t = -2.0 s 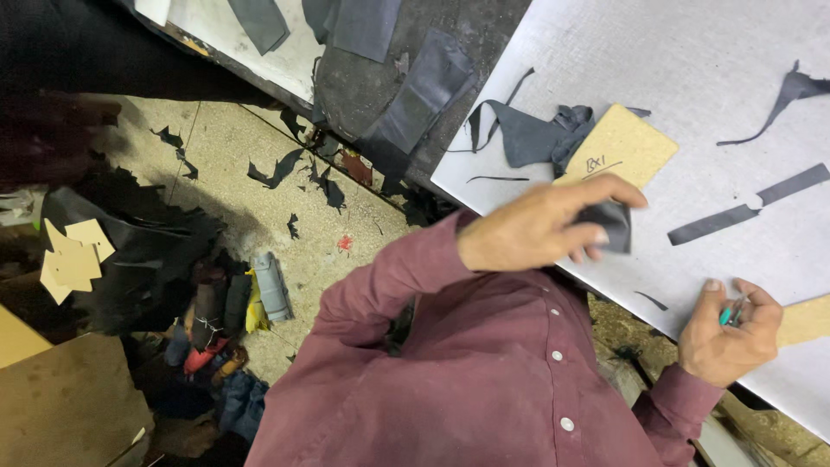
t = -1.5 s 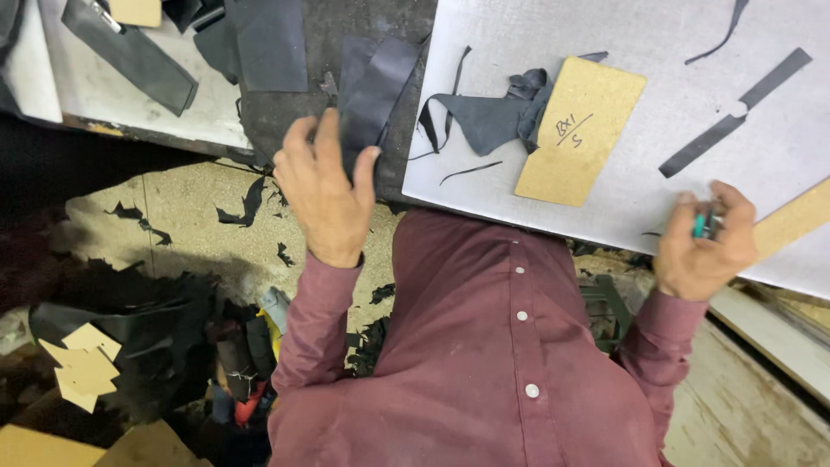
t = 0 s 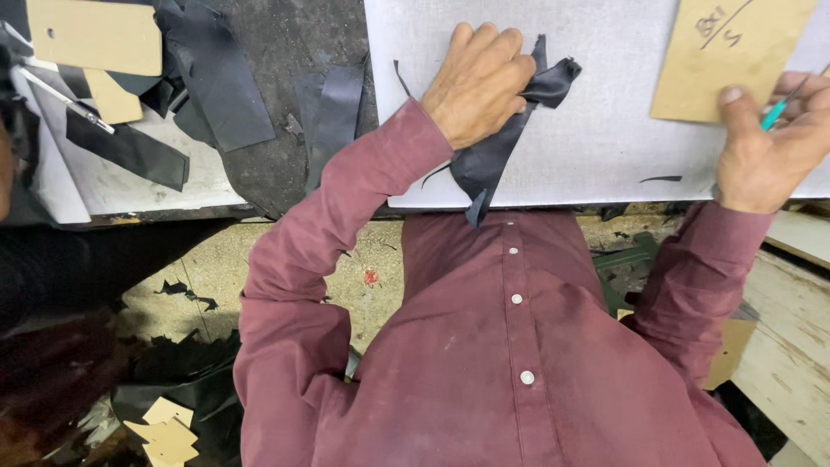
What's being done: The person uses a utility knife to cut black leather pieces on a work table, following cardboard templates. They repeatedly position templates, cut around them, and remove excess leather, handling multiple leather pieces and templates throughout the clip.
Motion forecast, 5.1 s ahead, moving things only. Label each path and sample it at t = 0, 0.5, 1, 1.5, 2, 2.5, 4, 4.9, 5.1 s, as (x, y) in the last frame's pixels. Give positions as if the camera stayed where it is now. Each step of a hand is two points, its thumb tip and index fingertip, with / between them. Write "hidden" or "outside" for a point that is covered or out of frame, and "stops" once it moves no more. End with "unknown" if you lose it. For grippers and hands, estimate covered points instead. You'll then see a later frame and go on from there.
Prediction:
utility knife with teal handle: (774, 114) (597, 83) (645, 111) (756, 169) (709, 133) (653, 91) (700, 173) (630, 145) (626, 111)
rectangular cardboard template marked BX1/S: (729, 36) (734, 63) stops
long cardboard template with a hole: (801, 124) (801, 124) (801, 124) (800, 102) (781, 171) (592, 113) (595, 110) (574, 47) (568, 30)
small black leather piece: (508, 127) (511, 44) (592, 111) (598, 106) (583, 119) stops
left hand: (524, 102)/(529, 72) (432, 18)/outside (538, 187)/(526, 94) (555, 170)/(514, 73) (508, 198)/(486, 95) (499, 125)/(512, 92) (540, 91)/(577, 90) (502, 94)/(522, 28) (517, 72)/(532, 14)
right hand: (729, 111)/(776, 95) (549, 93)/(557, 78) (610, 113)/(624, 94) (706, 178)/(767, 160) (754, 201)/(768, 185) (627, 93)/(628, 75) (606, 149)/(599, 124) (619, 140)/(639, 123) (616, 124)/(631, 108)

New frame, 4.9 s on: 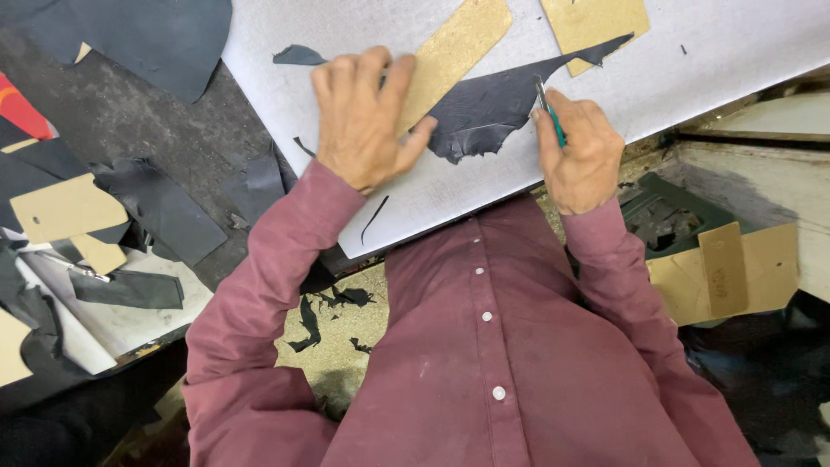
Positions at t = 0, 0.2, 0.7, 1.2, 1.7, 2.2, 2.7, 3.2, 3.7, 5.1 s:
utility knife with teal handle: (551, 115) (535, 86) (544, 148) (429, 109) (468, 111) (541, 89) (528, 94) (560, 172) (453, 175) (410, 132)
long cardboard template with a hole: (447, 58) (439, 44) (374, 22) (368, 45) (365, 26) (371, 26) (379, 18) (285, 68) stops
small black leather piece: (486, 109) (486, 109) (486, 109) (469, 104) (442, 102) (423, 113) (456, 100) (480, 199) (362, 240) (381, 172)
left hand: (417, 117)/(404, 58) (424, 92)/(411, 41) (395, 72)/(355, 6) (411, 84)/(367, 11) (416, 79)/(375, 6) (400, 89)/(363, 17) (399, 75)/(353, 2) (504, 213)/(501, 188) (368, 255)/(368, 251) (380, 179)/(371, 199)
right hand: (540, 114)/(550, 93) (533, 101)/(538, 83) (535, 161)/(544, 140) (431, 125)/(432, 102) (474, 119)/(477, 109) (469, 103)/(444, 85) (499, 97)/(515, 85) (520, 194)/(513, 162) (432, 199)/(415, 191) (430, 148)/(411, 130)

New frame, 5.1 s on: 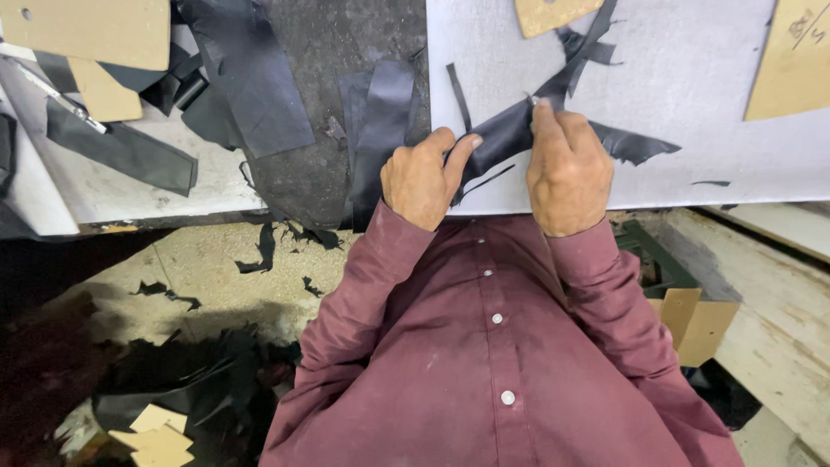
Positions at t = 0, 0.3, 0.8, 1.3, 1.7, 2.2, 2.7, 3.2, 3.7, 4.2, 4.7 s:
utility knife with teal handle: (534, 104) (589, 178) (611, 175) (613, 166) (616, 166) (583, 176) (720, 169) outside (714, 185) (794, 79) hidden
long cardboard template with a hole: (558, 12) (558, 12) (558, 12) (558, 12) (558, 12) (558, 12) outside outside stops
black leather strip: (385, 123) (385, 123) (390, 148) (394, 172) (398, 193) (335, 47) (335, 47) hidden hidden hidden hidden
small black leather piece: (499, 136) (500, 139) (388, 130) (401, 111) (387, 179) (343, 1) stops
long ragged black leather piece: hidden hidden hidden hidden hidden outside outside outside (689, 50) (691, 60) (719, 52)
thin looping black leather scrap: hidden hidden hidden hidden hidden hidden outside outside outside (482, 62) (420, 53)
left hand: (475, 141)/(449, 156) (483, 148)/(463, 152) (397, 170)/(376, 133) (415, 147)/(382, 144) (406, 134)/(398, 127) (351, 133)/(300, 82) (533, 26)/outside (584, 27)/outside (538, 90)/(534, 89) (431, 92)/(416, 94) (606, 150)/(616, 101)
right hand: (544, 129)/(541, 103) (580, 172)/(590, 157) (589, 153)/(610, 136) (592, 145)/(610, 130) (596, 143)/(613, 130) (568, 152)/(583, 138) (716, 139)/(752, 119) outside (684, 157)/(717, 127) (746, 80)/(824, 42) (796, 84)/outside

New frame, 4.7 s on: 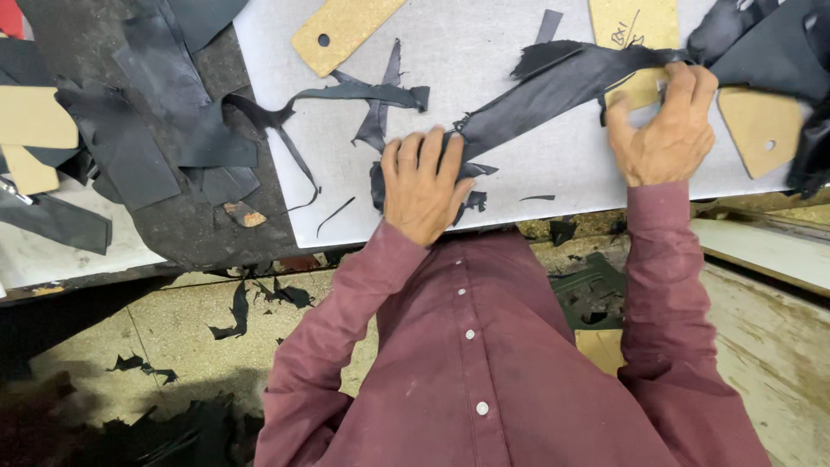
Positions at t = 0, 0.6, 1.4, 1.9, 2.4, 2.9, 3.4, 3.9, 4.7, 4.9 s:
utility knife with teal handle: hidden hidden (675, 164) (638, 139) (598, 112) (556, 85) (532, 82) (614, 113) (528, 76) (523, 69)
long ragged black leather piece: (545, 93) (444, 116) (512, 123) (496, 124) (465, 125) (485, 124) (479, 121) (509, 102) (472, 101) (466, 104)
left hand: (467, 181)/(454, 139) (333, 156)/(328, 148) (429, 143)/(414, 134) (425, 146)/(404, 154) (472, 185)/(474, 157) (477, 172)/(474, 148) (471, 165)/(478, 159) (476, 168)/(490, 148) (496, 145)/(498, 133) (469, 202)/(474, 192)
right hand: (635, 113)/(671, 79) (610, 123)/(651, 87) (663, 151)/(672, 144) (553, 147)/(552, 132) (502, 101)/(492, 84) (533, 89)/(550, 70) (517, 91)/(539, 88) (609, 106)/(613, 87) (499, 92)/(526, 75) (497, 89)/(523, 70)

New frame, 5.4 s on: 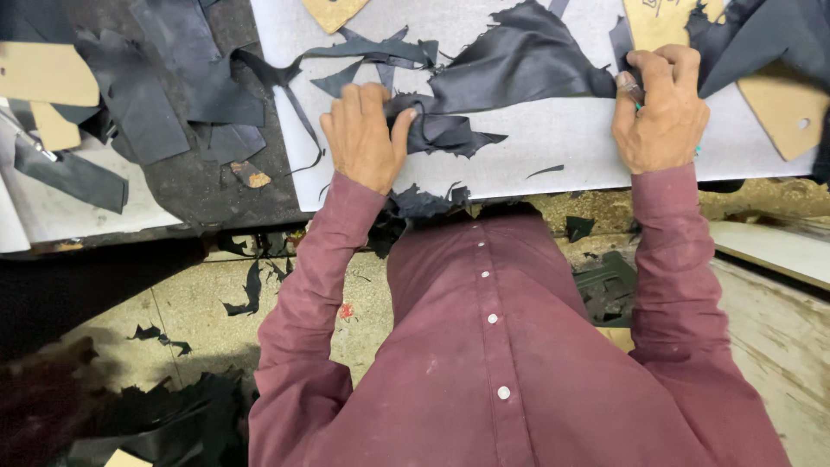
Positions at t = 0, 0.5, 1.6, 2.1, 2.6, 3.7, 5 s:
utility knife with teal handle: (638, 104) (612, 117) hidden (552, 68) (598, 150) (678, 139) (556, 70)
long cardboard template with a hole: (335, 10) (335, 10) hidden (490, 91) (503, 83) (497, 91) (506, 94)
long ragged black leather piece: (519, 67) (506, 77) (482, 78) (503, 44) stops
left hand: (409, 111)/(384, 100) (551, 182)/(522, 96) (463, 170)/(430, 97) (423, 147)/(413, 121) (448, 114)/(442, 102) (509, 169)/(497, 110) (563, 214)/(539, 131)
right hand: (632, 91)/(634, 72) (615, 106)/(611, 78) unknown

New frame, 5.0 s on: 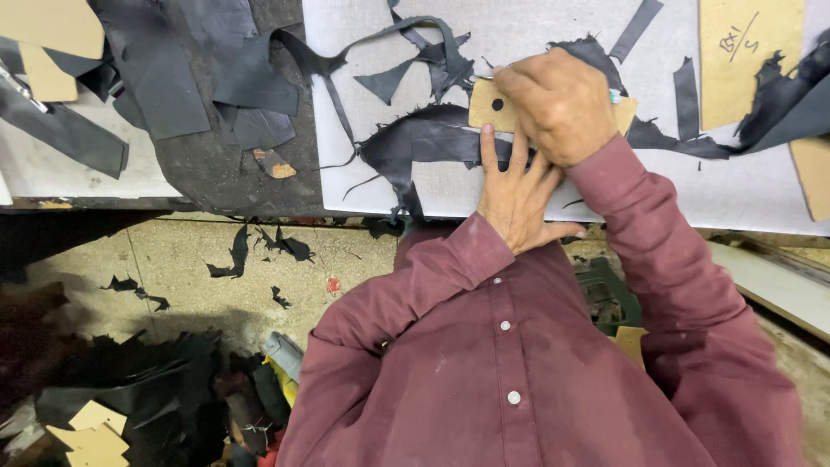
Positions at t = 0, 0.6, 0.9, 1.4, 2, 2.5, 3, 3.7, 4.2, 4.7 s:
utility knife with teal handle: (610, 96) (754, 155) (497, 150) (486, 209) (635, 128) (652, 172) (622, 174) (588, 177) (567, 182) (743, 125)
long cardboard template with a hole: (551, 110) (548, 113) (576, 118) (592, 123) (549, 165) (501, 183) (501, 183) (501, 169) (550, 163) (791, 99)
thin looping black leather scrap: (322, 64) (322, 64) (322, 64) (322, 64) (322, 64) (322, 64) (379, 72) (450, 83) (450, 63) (482, 269)
curved jagged black leather offcut: hidden hidden hidden (464, 176) (426, 169) (426, 169) (426, 169) (426, 169) (426, 169) (462, 240)
black leather strip with rounded end: hidden hidden hidden hidden (534, 114) (536, 179) (282, 67) (236, 52) stops
left hand: (580, 233)/(570, 146) (560, 203)/(575, 123) (576, 88)/(591, 86) (554, 117)/(569, 108) (499, 198)/(520, 170) (509, 214)/(512, 190) (279, 57)/(281, 41) (384, 143)/(341, 77) (436, 57)/(428, 24) (477, 277)/(469, 254)
right hand: (521, 95)/(509, 73) (722, 148)/(724, 134) (490, 145)/(497, 133) (491, 207)/(498, 189) (611, 124)/(627, 126) (577, 161)/(597, 135) unknown

